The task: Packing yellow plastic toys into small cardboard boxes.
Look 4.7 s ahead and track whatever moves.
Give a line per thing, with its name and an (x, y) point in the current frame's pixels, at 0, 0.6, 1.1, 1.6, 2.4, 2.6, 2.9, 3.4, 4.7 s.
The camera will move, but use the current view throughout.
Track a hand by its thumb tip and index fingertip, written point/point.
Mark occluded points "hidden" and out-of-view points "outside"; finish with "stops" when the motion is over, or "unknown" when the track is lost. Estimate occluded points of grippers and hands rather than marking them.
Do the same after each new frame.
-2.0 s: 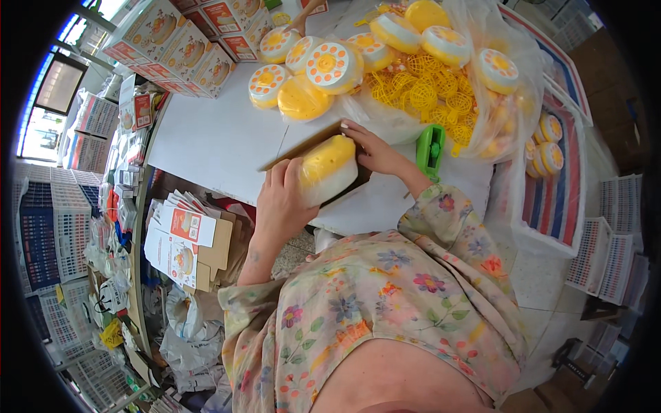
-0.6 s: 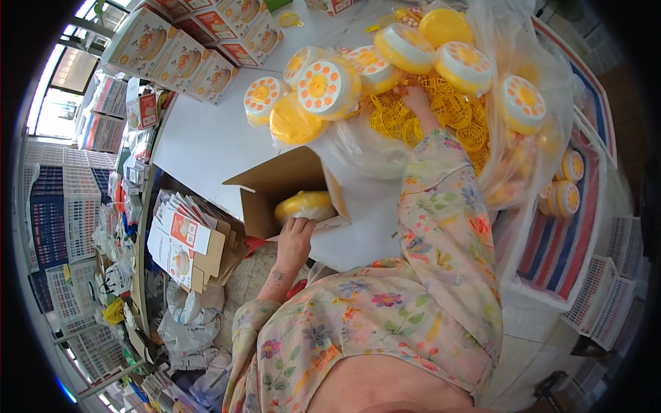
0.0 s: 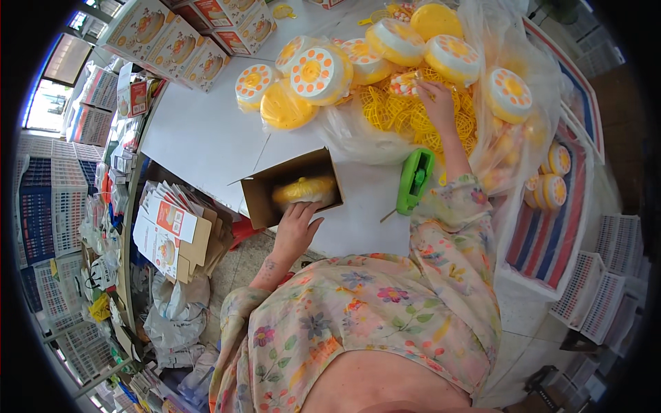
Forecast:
small printed cardboard box: (291, 188) (277, 196) (277, 196) (277, 196) (277, 196) (290, 188) stops
clear bag of small toy parts: (407, 84) (344, 214) (278, 210) (281, 218) (252, 194) (260, 192) (280, 192) (281, 206) (274, 211)
left hand: (321, 222)/(319, 205) (344, 237)/(339, 188) (291, 228)/(283, 198) (273, 235)/(274, 197) (265, 201)/(254, 184) (272, 204)/(262, 181) (289, 204)/(279, 182) (288, 210)/(287, 192) (299, 231)/(303, 221)
right hand: (420, 91)/(420, 82) (365, 188)/(360, 146) (302, 242)/(297, 204) (308, 243)/(314, 193) (302, 205)/(304, 205) (307, 201)/(303, 196) (309, 210)/(304, 196) (302, 212)/(300, 192) (408, 118)/(427, 99)

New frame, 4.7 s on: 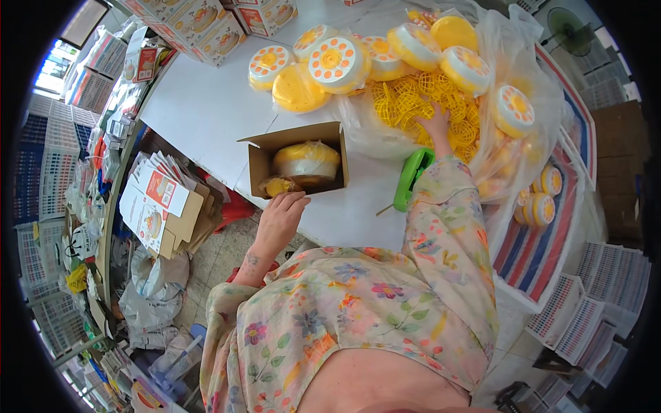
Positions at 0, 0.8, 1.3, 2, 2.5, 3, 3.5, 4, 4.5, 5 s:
yellow mesh scoop: (426, 112) (305, 171) (300, 180) (300, 180) hidden hidden hidden hidden hidden hidden
left hand: (301, 210)/(306, 200) (249, 201)/(246, 190) (260, 174)/(253, 159) (286, 167)/(262, 148) (274, 173)/(284, 152) (292, 198)/(300, 151) (295, 199)/(300, 163) (309, 202)/(310, 174) (314, 192)/(321, 177) (313, 192)/(321, 178)
right hand: (415, 118)/(436, 103) (294, 189)/(300, 152) (335, 170)/(338, 149) (330, 171)/(355, 145) (350, 164)/(355, 131) (336, 192)/(315, 154) (335, 195)/(316, 164) (340, 188)/(332, 174) (416, 194)/(420, 193) (408, 210)/(405, 212)

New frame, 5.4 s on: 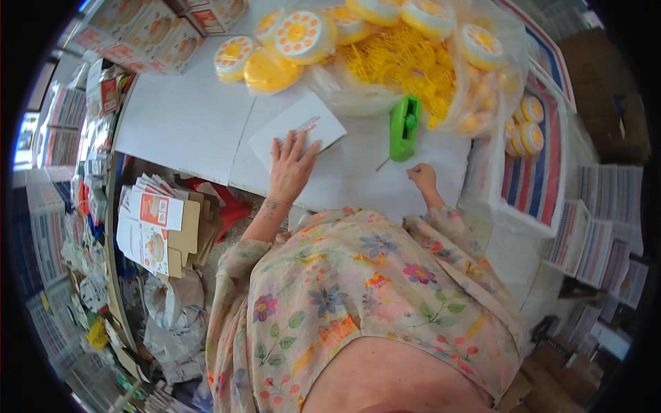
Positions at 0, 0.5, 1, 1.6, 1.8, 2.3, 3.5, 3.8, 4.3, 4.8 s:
small printed cardboard box: (296, 133) (295, 134) (290, 134) (172, 131) (160, 132) stops
small printed cardboard box: hidden hidden (145, 226) (145, 226) (145, 226) (148, 230) (163, 216) (224, 171) (310, 152) (285, 136)
left hand: (313, 159)/(316, 142) (310, 162)/(309, 139) (305, 166)/(294, 122) (193, 149)/(160, 129) (189, 149)/(166, 138) (206, 221)/(189, 205) (94, 295)/(75, 284) (174, 160)/(163, 148) (272, 149)/(251, 120) (257, 144)/(238, 125)
right hand: (408, 167)/(412, 171) (319, 157)/(318, 161) (338, 162)/(343, 168) (346, 183)/(349, 186) (349, 183)/(352, 186) (351, 181)/(356, 185) (274, 187)/(260, 174) (363, 162)/(353, 148) (381, 146)/(386, 120) (344, 145)/(335, 118)

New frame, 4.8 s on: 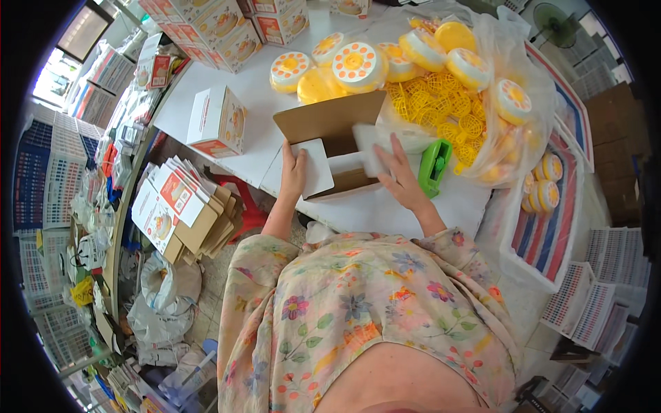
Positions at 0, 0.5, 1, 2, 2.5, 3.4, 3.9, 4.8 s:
small printed cardboard box: (337, 150) (355, 163) (353, 163) (351, 153) (355, 152) (357, 151) (356, 151) (354, 159)
left hand: (303, 153)/(290, 131) (310, 163)/(316, 149) (332, 205)/(326, 144) (330, 198)/(348, 179) (355, 192)/(370, 175) (358, 189)/(370, 174) (360, 188)/(373, 169) (304, 166)/(301, 151)
right hand: (384, 172)/(381, 146) (389, 153)/(388, 137) (377, 189)/(364, 146) (390, 158)/(392, 136) (411, 155)/(408, 143) (429, 198)/(425, 202) (392, 192)/(391, 193) (411, 165)/(399, 171)

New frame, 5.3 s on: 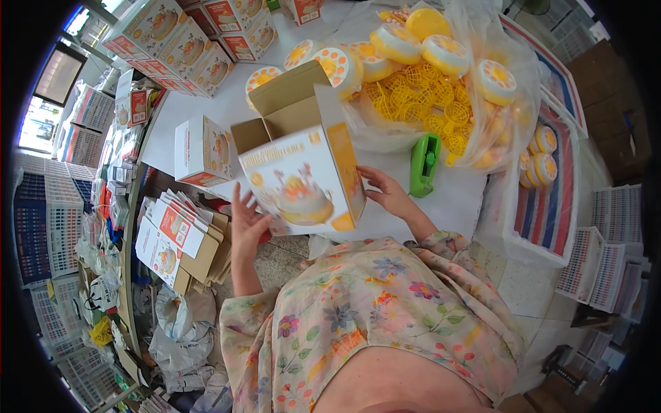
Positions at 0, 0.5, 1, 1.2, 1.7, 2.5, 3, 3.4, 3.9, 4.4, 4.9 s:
small printed cardboard box: (299, 160) (341, 175) (340, 168) (352, 181) (333, 175) (340, 185) (339, 188) (339, 188) (345, 181) (337, 194) (337, 194)
round yellow and white toy: (338, 70) (338, 70) (340, 83) (376, 69) (324, 182) (335, 192) stops
pair of yellow mesh scoops: hidden hidden hidden hidden hidden hidden hidden (438, 122) (459, 108) (361, 177) (354, 188)
left hand: (271, 215)/(237, 183) (298, 211)/(263, 193) (351, 210)/(350, 185) (353, 221)/(351, 198) (347, 210)/(351, 200) (333, 221)/(337, 216) (333, 224)/(338, 218) (333, 224)/(337, 217) (345, 219)/(341, 208) (361, 210)/(361, 192) (315, 200)/(332, 202)
right hand: (364, 188)/(359, 168) (345, 82)/(364, 68) (361, 74)/(369, 71) (408, 80)/(390, 70) (358, 201)/(324, 170) (441, 116)/(441, 108) (429, 135)/(427, 115) (431, 137)/(432, 115) (457, 101)/(464, 87) (373, 187)/(371, 143) (374, 223)/(376, 161)

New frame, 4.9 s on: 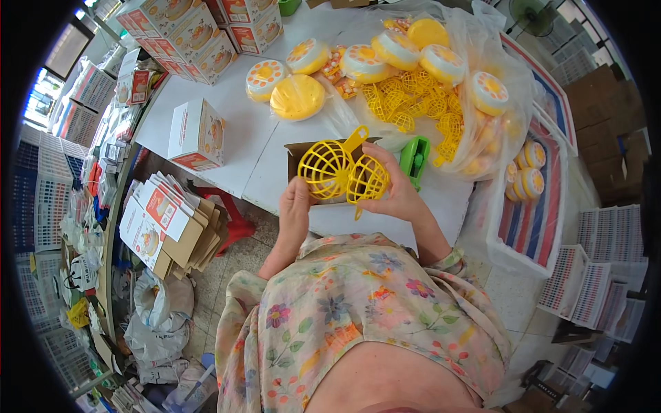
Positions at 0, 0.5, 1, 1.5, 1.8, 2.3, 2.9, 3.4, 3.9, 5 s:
small printed cardboard box: (325, 171) (325, 171) (325, 171) (325, 171) (325, 171) (330, 146) (333, 154) (334, 165) stops
round yellow and white toy: (324, 184) (324, 184) (324, 184) (324, 184) (325, 166) (328, 169) (326, 183) (331, 169) (334, 160) (329, 163)
pair of yellow mesh scoops: (343, 173) (336, 203) (353, 181) (353, 176) (355, 173) (349, 177) (349, 177) (349, 177) hidden (344, 179)
clear bag of small toy parts: (340, 74) (340, 74) (340, 74) (340, 74) (340, 74) (340, 74) (336, 71) (391, 78) (357, 164) (323, 189)
left hand: (305, 180)/(321, 185) (313, 165)/(334, 172) (349, 219)/(349, 192) (334, 194)/(335, 191) (336, 179)/(329, 167) (341, 197)/(330, 170) (343, 202)/(333, 174) (343, 198)/(335, 172) (308, 162)/(315, 153) (313, 187)/(317, 168)
right hand: (360, 206)/(366, 147) (337, 233)/(318, 187) (349, 204)/(356, 149) (352, 199)/(349, 158) (352, 195)/(348, 159) (389, 125)/(378, 126) (340, 101)/(339, 93) (407, 86)/(402, 72) (353, 180)/(352, 152) (345, 182)/(337, 164)

